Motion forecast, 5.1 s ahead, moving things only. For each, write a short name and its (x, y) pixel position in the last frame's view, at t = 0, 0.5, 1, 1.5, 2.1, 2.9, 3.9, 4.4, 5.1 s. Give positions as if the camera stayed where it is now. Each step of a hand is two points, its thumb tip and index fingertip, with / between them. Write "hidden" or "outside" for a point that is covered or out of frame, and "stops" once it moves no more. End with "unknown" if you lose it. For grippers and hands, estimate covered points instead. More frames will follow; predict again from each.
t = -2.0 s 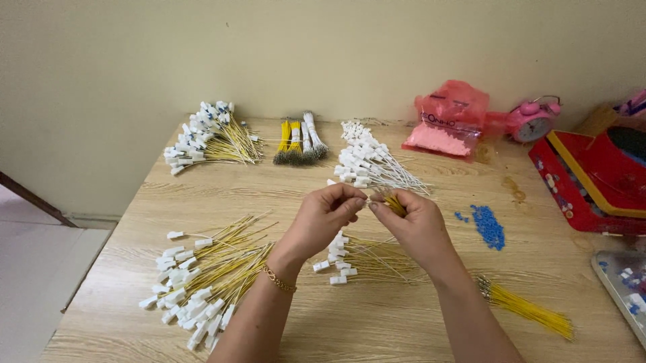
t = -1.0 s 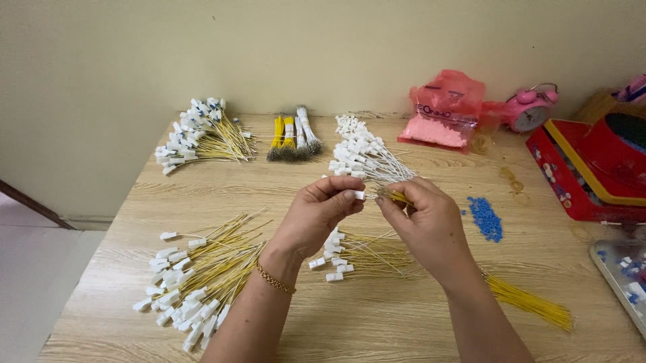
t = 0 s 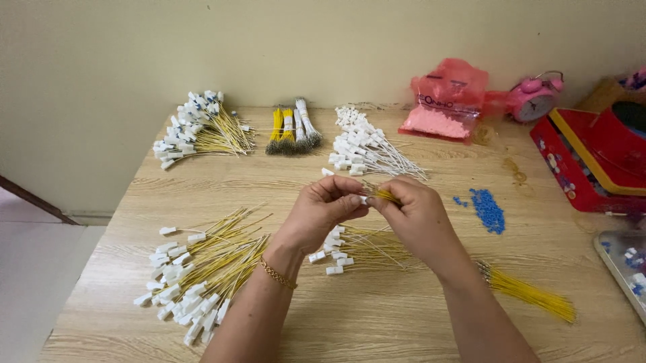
small bunch of yellow wires: (384, 195) (439, 157) (404, 169) (384, 189) (390, 186) (392, 185) (399, 186) (392, 189) (452, 156)
white connector with wire: (363, 200) (330, 208) (330, 208) hidden hidden hidden hidden hidden hidden
white connector with wire: (327, 172) (326, 171) (339, 176) (359, 183) (365, 188) (365, 188) (355, 187) (358, 189) hidden
left hand: (358, 199)/(359, 187) (326, 188)/(326, 178) (332, 183)/(331, 178) (356, 186)/(358, 182) (364, 189)/(365, 189) (363, 187)/(366, 187) (347, 178)/(354, 180) (347, 179)/(354, 180) (341, 209)/(341, 207)
right hand: (375, 200)/(376, 206) (427, 155)/(422, 163) (391, 168)/(390, 176) (373, 200)/(375, 201) (375, 192)/(374, 195) (374, 196)/(375, 187) (381, 192)/(380, 190) (377, 195)/(373, 193) (439, 151)/(427, 157)

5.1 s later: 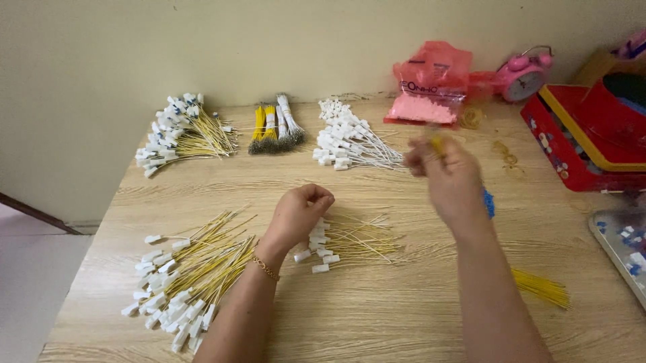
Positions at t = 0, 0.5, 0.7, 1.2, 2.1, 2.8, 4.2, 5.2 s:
small bunch of yellow wires: (437, 145) (443, 145) (419, 146) (389, 163) (371, 175) (415, 142) (379, 175) (375, 177)
white connector with wire: hidden hidden hidden (349, 167) (347, 186) (314, 207) hidden hidden
left hand: (331, 205)/(331, 202) (345, 165)/(347, 154) (345, 161)/(344, 156) (346, 174)/(346, 161) (333, 181)/(340, 175) (318, 198)/(320, 193) (331, 175)/(336, 160) (330, 176)/(336, 163)
right hand: (423, 140)/(412, 147) (415, 145)/(419, 143) (398, 149)/(397, 149) (376, 170)/(376, 171) (367, 187)/(363, 188) (403, 146)/(394, 156) (361, 179)/(360, 180) (369, 185)/(363, 186)

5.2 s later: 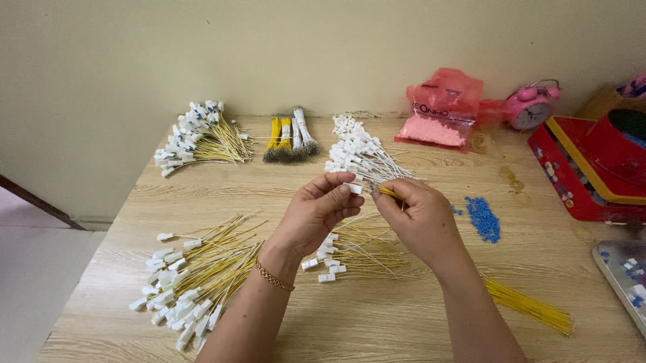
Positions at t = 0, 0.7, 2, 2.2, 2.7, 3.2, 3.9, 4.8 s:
small bunch of yellow wires: (389, 192) (392, 187) (445, 158) (453, 153) (422, 164) (404, 171) (385, 189) (394, 188)
white connector with wire: (353, 189) (357, 189) (349, 198) (341, 210) (341, 210) (341, 210) hidden hidden
left hand: (344, 187)/(350, 176) (347, 188)/(351, 178) (344, 202)/(344, 194) (338, 210)/(336, 203) (342, 171)/(340, 161) (339, 170)/(337, 164) (357, 188)/(360, 186) (351, 191)/(354, 178)
right hand: (383, 198)/(376, 199) (383, 190)/(379, 193) (393, 181)/(385, 182) (443, 156)/(432, 153) (410, 165)/(410, 173) (392, 176)/(395, 183) (372, 196)/(372, 198) (379, 196)/(379, 197)

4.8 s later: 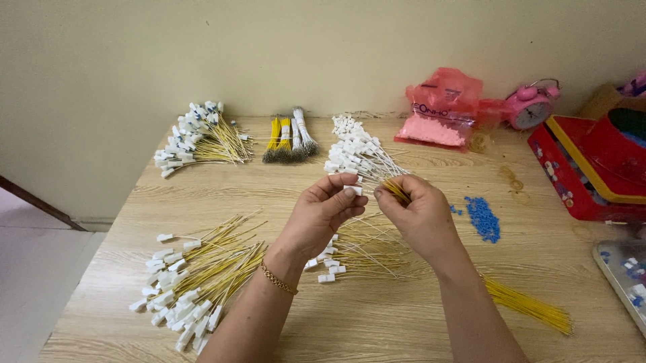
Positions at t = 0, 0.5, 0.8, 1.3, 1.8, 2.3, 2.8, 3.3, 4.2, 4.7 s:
small bunch of yellow wires: (394, 189) (385, 189) (381, 192) (445, 150) (425, 171) (380, 187) (385, 193) (384, 186) (433, 157) (411, 165)
white connector with wire: (353, 191) (358, 194) (360, 197) (340, 211) (340, 211) (340, 211) hidden hidden hidden hidden
white connector with wire: hidden hidden hidden hidden (333, 175) (347, 187) (351, 192) (352, 190) (345, 209) (345, 209)
left hand: (351, 191)/(354, 178) (354, 194)/(357, 185) (357, 196)/(360, 187) (339, 183)/(338, 174) (334, 179)/(331, 173) (344, 186)/(346, 175) (342, 189)/(347, 181) (341, 188)/(344, 182) (330, 202)/(332, 194) (329, 166)/(325, 161)
right hand: (379, 197)/(379, 198) (377, 196)/(373, 200) (374, 200)/(373, 203) (441, 159)/(439, 157) (410, 171)/(408, 175) (375, 198)/(373, 194) (379, 200)/(378, 201) (378, 201)/(372, 197) (424, 162)/(421, 157) (406, 172)/(406, 166)

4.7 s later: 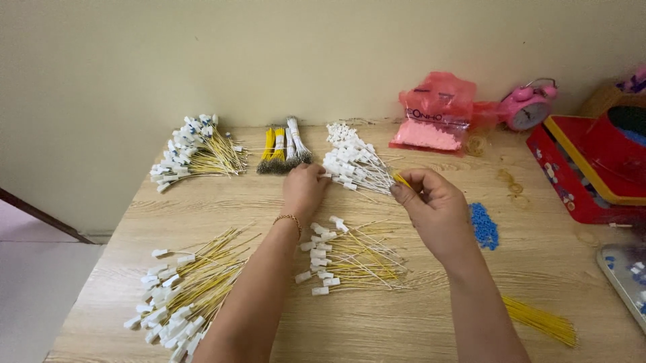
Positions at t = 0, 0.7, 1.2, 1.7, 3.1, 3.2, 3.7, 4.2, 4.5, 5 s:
small bunch of yellow wires: (402, 180) (383, 199) (381, 201) (379, 205) (363, 207) (364, 207) (424, 168) (413, 183) (400, 189) (376, 208)
white connector with wire: (326, 175) (351, 195) (349, 200) (349, 206) (351, 212) (353, 211) (337, 226) hidden hidden hidden
white connector with wire: hidden hidden hidden hidden hidden hidden hidden hidden (326, 179) (347, 204)
left hand: (327, 181)/(323, 175) (340, 197)/(343, 185) (337, 200)/(343, 190) (336, 195)/(347, 199) (338, 201)/(343, 209) (341, 202)/(345, 209) (328, 217)/(328, 216) (329, 183)/(322, 179) (326, 190)/(319, 183) (337, 207)/(339, 196)
right hand: (397, 188)/(397, 182) (365, 207)/(365, 204) (372, 206)/(370, 206) (372, 211)/(369, 210) (362, 219)/(359, 219) (363, 218)/(360, 219) (417, 174)/(410, 171) (394, 185)/(391, 183) (383, 196)/(379, 195) (367, 214)/(365, 210)

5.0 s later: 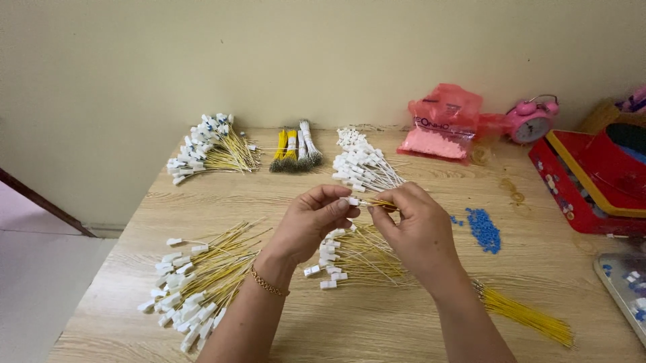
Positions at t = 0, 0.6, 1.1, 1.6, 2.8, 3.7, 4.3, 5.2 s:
small bunch of yellow wires: (385, 205) (380, 208) (376, 207) (453, 166) (395, 203) (390, 207) (373, 207) (409, 193)
white connector with wire: (353, 202) (359, 207) (359, 212) (346, 222) hidden hidden hidden hidden
white connector with wire: hidden hidden hidden hidden (352, 203) (353, 207) (358, 212) (350, 217)
left hand: (345, 203)/(347, 193) (349, 205)/(354, 198) (353, 211)/(354, 203) (351, 210)/(347, 205) (341, 189)/(356, 194) (342, 190)/(357, 201) (349, 196)/(361, 206) (348, 183)/(349, 175)
right hand: (375, 210)/(373, 207) (373, 214)/(367, 208) (373, 215)/(370, 217) (447, 170)/(446, 172) (375, 212)/(378, 205) (379, 214)/(374, 212) (372, 218)/(373, 221) (400, 196)/(400, 190)

